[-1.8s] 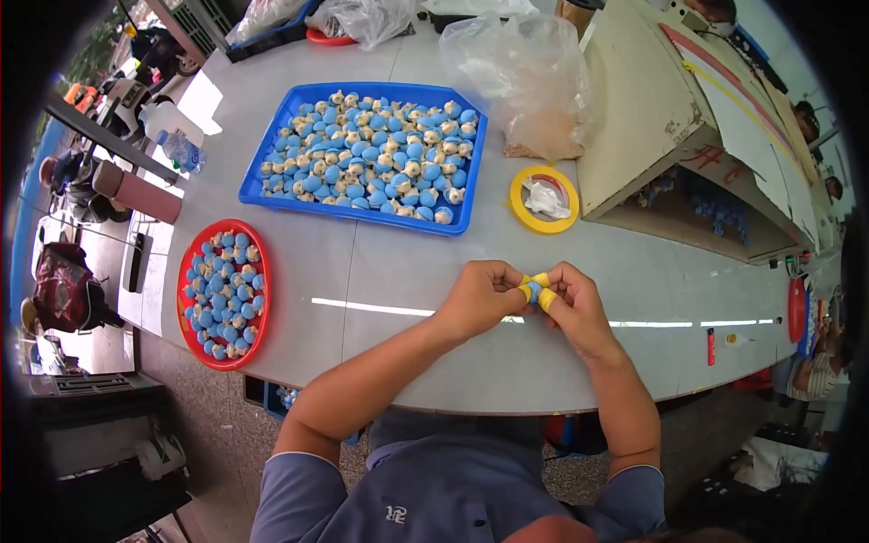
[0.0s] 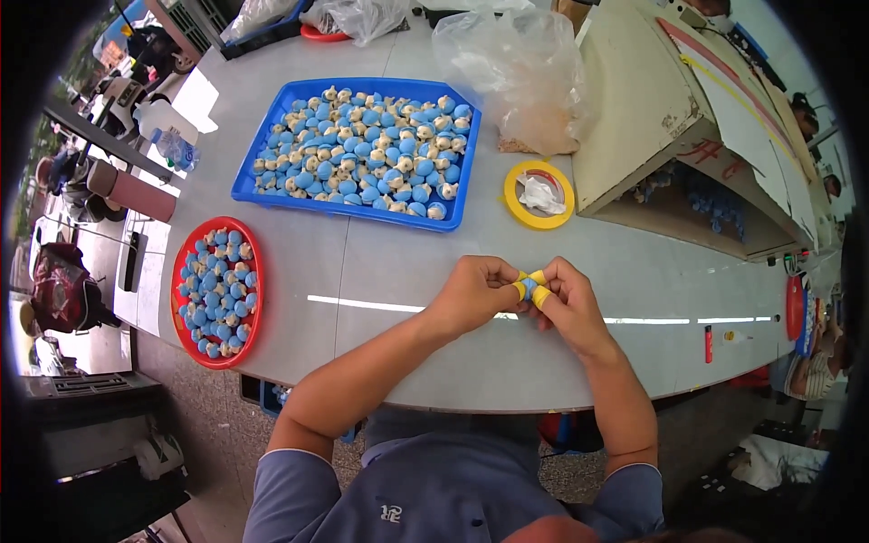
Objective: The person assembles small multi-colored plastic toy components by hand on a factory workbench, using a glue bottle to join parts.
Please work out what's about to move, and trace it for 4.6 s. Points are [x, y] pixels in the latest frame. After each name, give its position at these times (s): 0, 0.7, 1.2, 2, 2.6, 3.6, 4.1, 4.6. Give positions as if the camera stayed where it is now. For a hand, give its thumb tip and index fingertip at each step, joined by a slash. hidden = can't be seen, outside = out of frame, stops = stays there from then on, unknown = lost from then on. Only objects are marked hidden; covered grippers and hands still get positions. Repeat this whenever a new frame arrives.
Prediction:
blue and cream toy figure: [528, 288] [531, 286] [532, 287] [539, 286] [542, 293] [541, 289] [496, 241] hidden
left hand: [523, 290]/[524, 285] [512, 278]/[520, 262] [522, 267]/[530, 261] [528, 304]/[536, 263] [521, 299]/[538, 269] [525, 285]/[542, 277] [485, 248]/[487, 230] [228, 257]/[214, 253]
right hand: [538, 289]/[540, 286] [543, 277]/[539, 286] [540, 281]/[530, 281] [551, 287]/[547, 268] [527, 308]/[560, 283] [523, 305]/[562, 282] [548, 283]/[563, 266] [537, 279]/[554, 269]

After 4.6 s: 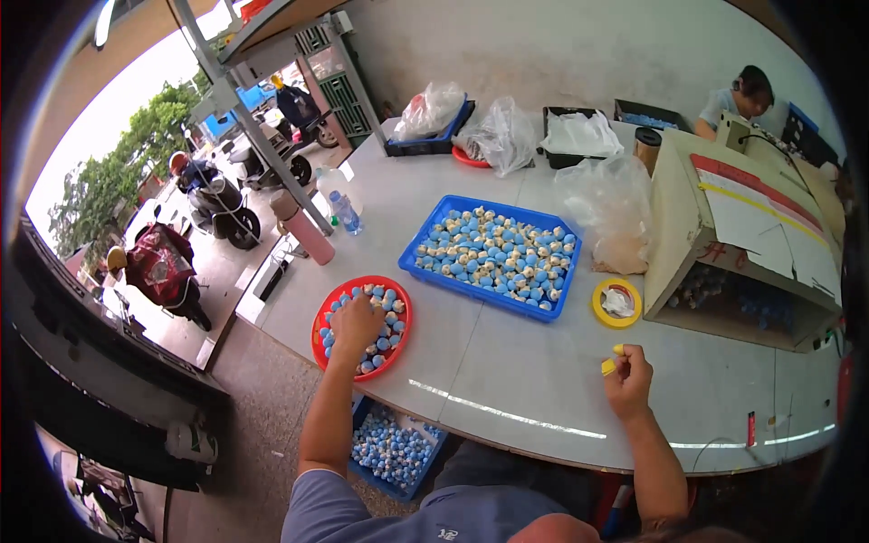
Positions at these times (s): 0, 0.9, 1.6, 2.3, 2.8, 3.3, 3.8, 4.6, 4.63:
cream and blue toy head: hidden hidden [665, 334] [576, 354] [578, 375] [589, 379] stops
small translucent glue bottle: [774, 425] [774, 425] [774, 425] [774, 425] [770, 414] [641, 381] [625, 389] stops
left hand: [375, 308]/[363, 302] [583, 359]/[579, 366] [595, 369]/[596, 344] [580, 360]/[582, 343] [578, 377]/[583, 368] [586, 379]/[592, 375] stops
right hand: [605, 361]/[618, 354] [715, 297]/[716, 283] [673, 337]/[669, 328] [655, 377]/[671, 359] [763, 418]/[775, 420] [630, 389]/[640, 372] [615, 392]/[627, 381] [612, 396]/[621, 384] [612, 395]/[621, 384]

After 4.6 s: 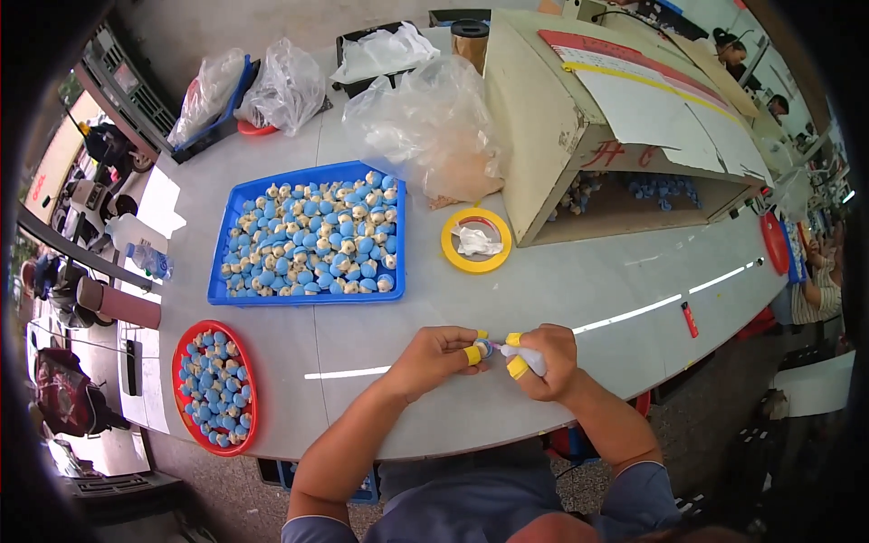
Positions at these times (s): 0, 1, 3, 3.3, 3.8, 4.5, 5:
small translucent glue bottle: [527, 358] [527, 361] [622, 317] [715, 309] [727, 316] [721, 314] [716, 312]
right hand: [516, 358]/[523, 345] [512, 361]/[519, 346] [610, 322]/[617, 304] [708, 301]/[714, 298] [719, 312]/[732, 315] [659, 203]/[671, 198] [581, 274]/[585, 255]

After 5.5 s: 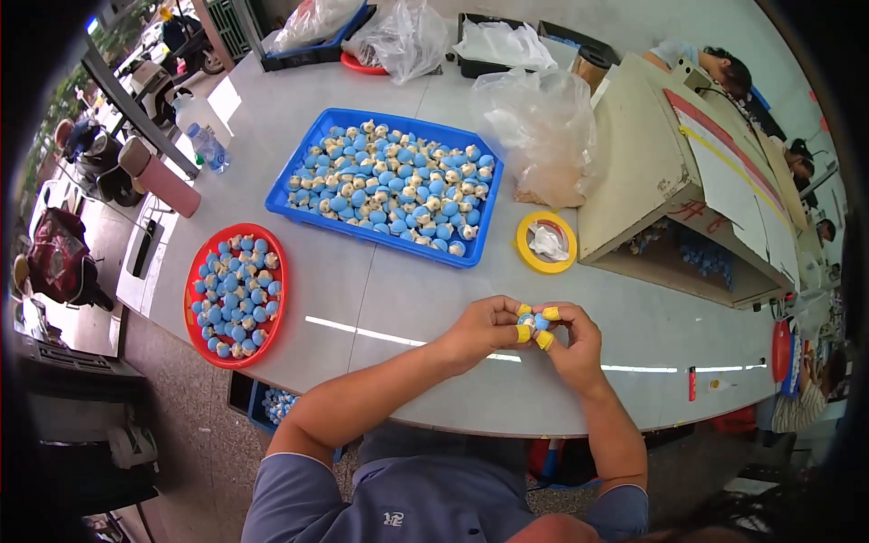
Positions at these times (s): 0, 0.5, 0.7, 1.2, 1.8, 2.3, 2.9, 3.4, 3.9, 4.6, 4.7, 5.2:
cream and blue toy head: [527, 322] [530, 322] [532, 323] [532, 325] [537, 327] [538, 328] [538, 329] [533, 332] [520, 330] [519, 337] stops
small blue toy part: [540, 322] [542, 324] [547, 321] [540, 327] [543, 328] [543, 329] [544, 330] [534, 327] hidden hidden hidden [522, 333]
left hand: [529, 331]/[531, 316] [530, 330]/[531, 316] [523, 318]/[530, 311] [528, 321]/[537, 319] [536, 323]/[542, 319] [536, 326]/[541, 321] [536, 325]/[541, 324] [529, 318]/[532, 322] [518, 313]/[521, 321] [518, 318]/[520, 330] stops
right hand: [537, 333]/[548, 314] [538, 334]/[551, 316] [543, 332]/[555, 314] [541, 337]/[553, 321] [544, 334]/[554, 320] [545, 332]/[554, 323] [542, 333]/[550, 323] [532, 325]/[541, 330] [530, 314]/[532, 328] [532, 322]/[535, 334] stops

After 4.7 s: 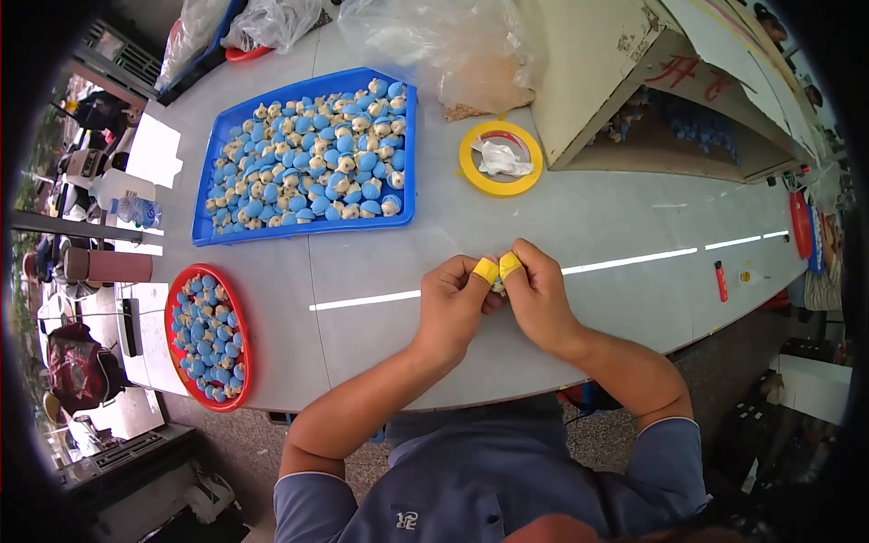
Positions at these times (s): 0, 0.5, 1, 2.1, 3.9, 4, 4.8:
cream and blue toy head: [498, 284] [499, 285] [501, 285] [499, 280] [504, 288] [504, 288] [499, 253]
small blue toy part: hidden [499, 278] hidden [500, 273] hidden hidden [499, 248]
left hand: [490, 262]/[497, 274] [490, 261]/[497, 277] [492, 260]/[499, 276] [489, 256]/[496, 270] [496, 270]/[501, 274] [496, 270]/[501, 274] [487, 252]/[488, 236]
right hand: [509, 262]/[517, 274] [510, 263]/[518, 276] [509, 262]/[519, 277] [507, 254]/[517, 275] [508, 261]/[523, 279] [508, 261]/[523, 279] [518, 245]/[510, 241]

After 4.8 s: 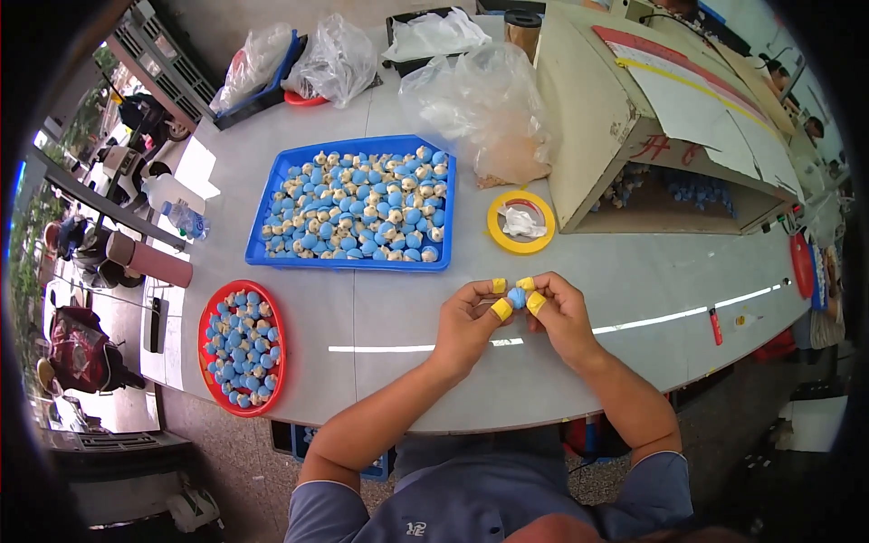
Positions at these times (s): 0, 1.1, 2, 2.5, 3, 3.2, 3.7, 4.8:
cream and blue toy head: [516, 300] [520, 315] stops
small blue toy part: [516, 296] [520, 311] stops
left hand: [506, 299]/[508, 286] [514, 317]/[515, 309] stops
right hand: [532, 293]/[526, 290] [529, 309]/[531, 307] stops

